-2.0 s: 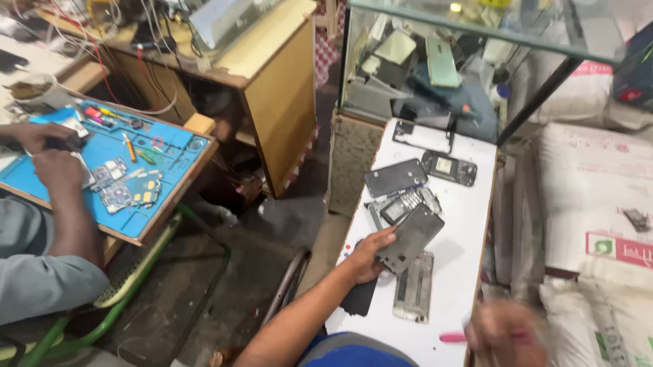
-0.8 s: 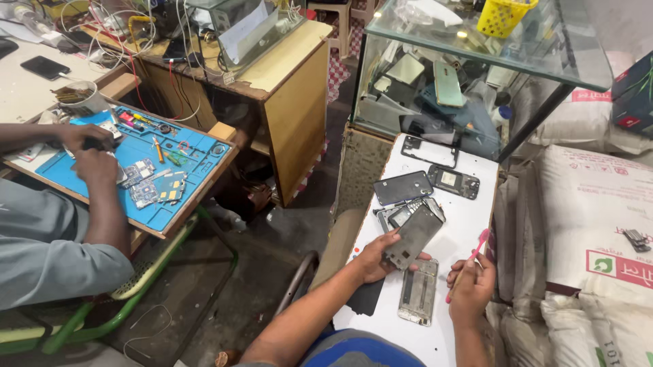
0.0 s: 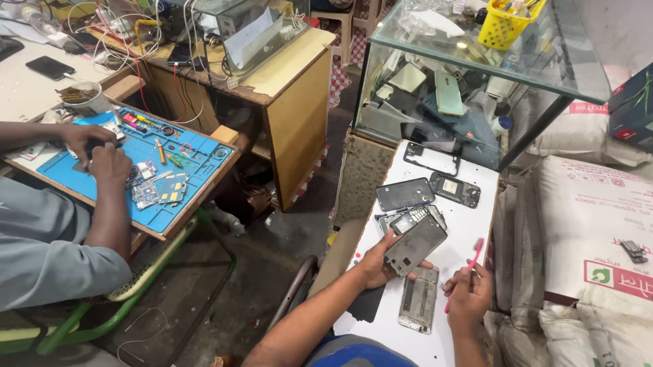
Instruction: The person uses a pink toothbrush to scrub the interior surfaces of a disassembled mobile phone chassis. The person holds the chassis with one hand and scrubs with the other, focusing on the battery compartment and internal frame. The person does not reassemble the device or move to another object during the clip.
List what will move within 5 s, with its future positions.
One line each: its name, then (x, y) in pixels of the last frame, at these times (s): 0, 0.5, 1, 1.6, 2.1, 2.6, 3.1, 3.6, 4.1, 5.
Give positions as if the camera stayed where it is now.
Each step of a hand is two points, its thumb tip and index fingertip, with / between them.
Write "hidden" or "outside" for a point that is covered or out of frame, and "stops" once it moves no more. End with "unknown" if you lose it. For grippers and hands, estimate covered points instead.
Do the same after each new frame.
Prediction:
pink toothbrush: (465, 274) (460, 269) (449, 263) (445, 264) (447, 265) (442, 266) (437, 265) (418, 272) (440, 263) (431, 264)
left hand: (390, 226)/(423, 233) (396, 232)/(424, 237) (380, 223)/(419, 224) (408, 261)/(426, 230) (402, 266)/(428, 235) (382, 235)/(419, 244) (370, 225)/(412, 242) (378, 225)/(411, 245) stops
right hand: (463, 269)/(466, 263) (455, 271)/(460, 259) (446, 271)/(451, 256) (441, 270)/(447, 257) (443, 271)/(449, 260) (437, 275)/(442, 263) (430, 273)/(433, 267) (421, 275)/(423, 280) (432, 267)/(435, 267) (428, 273)/(431, 274)

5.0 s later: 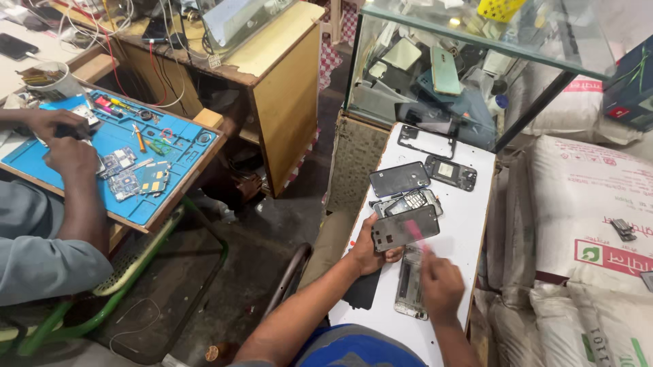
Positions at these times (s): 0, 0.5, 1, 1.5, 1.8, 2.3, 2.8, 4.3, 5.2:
dark grey phone back cover: (405, 227) (411, 234) (415, 239) (416, 238) (418, 241) stops
pink toothbrush: (426, 250) (426, 252) (427, 255) (441, 254) (427, 259) (430, 254) (415, 258) (436, 252) (417, 256)
left hand: (374, 211)/(403, 232) (382, 224)/(407, 242) (385, 228)/(408, 244) (387, 227)/(410, 245) (392, 230)/(410, 245) (390, 225)/(410, 244) (387, 222)/(411, 240) (390, 226)/(411, 242) (393, 226)/(408, 242)
right hand: (423, 258)/(426, 260) (426, 261)/(429, 250) (426, 260)/(430, 261) (433, 261)/(438, 251) (424, 261)/(427, 252) (425, 261)/(429, 249) (415, 264)/(418, 252) (431, 261)/(434, 243) (420, 266)/(419, 249)

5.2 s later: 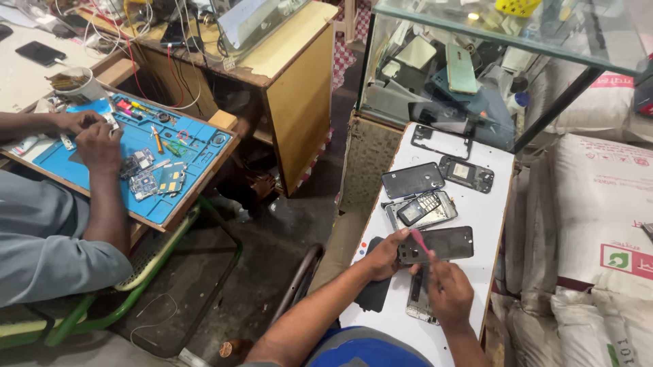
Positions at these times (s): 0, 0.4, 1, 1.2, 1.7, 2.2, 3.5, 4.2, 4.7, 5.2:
pink toothbrush: (432, 259) (444, 256) (443, 255) (438, 257) (449, 254) (440, 256) (442, 257) (442, 256) (433, 256) (448, 254)
right hand: (435, 269)/(434, 252) (441, 266)/(443, 248) (442, 265)/(445, 247) (439, 266)/(442, 248) (445, 263)/(449, 246) (439, 266)/(441, 249) (441, 265)/(444, 249) (440, 265)/(443, 248) (436, 268)/(436, 255) (443, 263)/(447, 246)

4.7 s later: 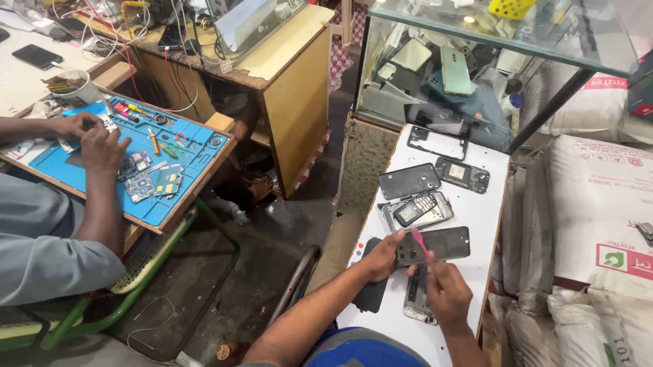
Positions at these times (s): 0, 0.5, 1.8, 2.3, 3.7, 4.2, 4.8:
pink toothbrush: (430, 258) (445, 256) (445, 255) (445, 254) (444, 257) (441, 255) (439, 257)
right hand: (433, 270)/(433, 256) (440, 265)/(443, 248) (441, 264)/(444, 247) (443, 264)/(448, 246) (441, 264)/(445, 248) stops

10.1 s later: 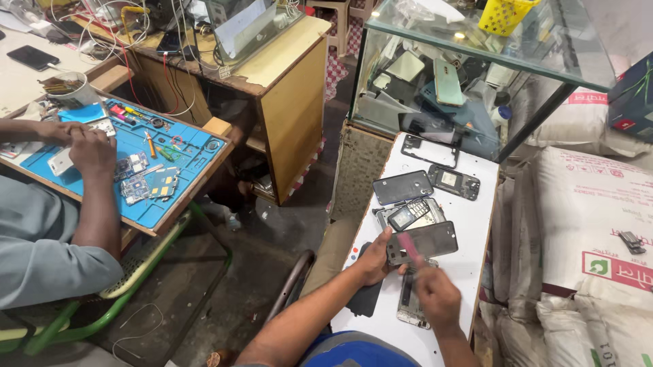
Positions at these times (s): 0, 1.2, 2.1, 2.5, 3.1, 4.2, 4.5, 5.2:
pink toothbrush: (419, 262) (434, 260) (437, 260) (421, 263) (445, 256) (424, 261) (426, 262) (435, 261)
right hand: (420, 273)/(419, 269) (429, 272)/(432, 261) (431, 271)/(432, 255) (423, 274)/(424, 255) (437, 269)/(441, 261) (427, 270)/(427, 261) (425, 272)/(425, 260) (431, 270)/(434, 255)

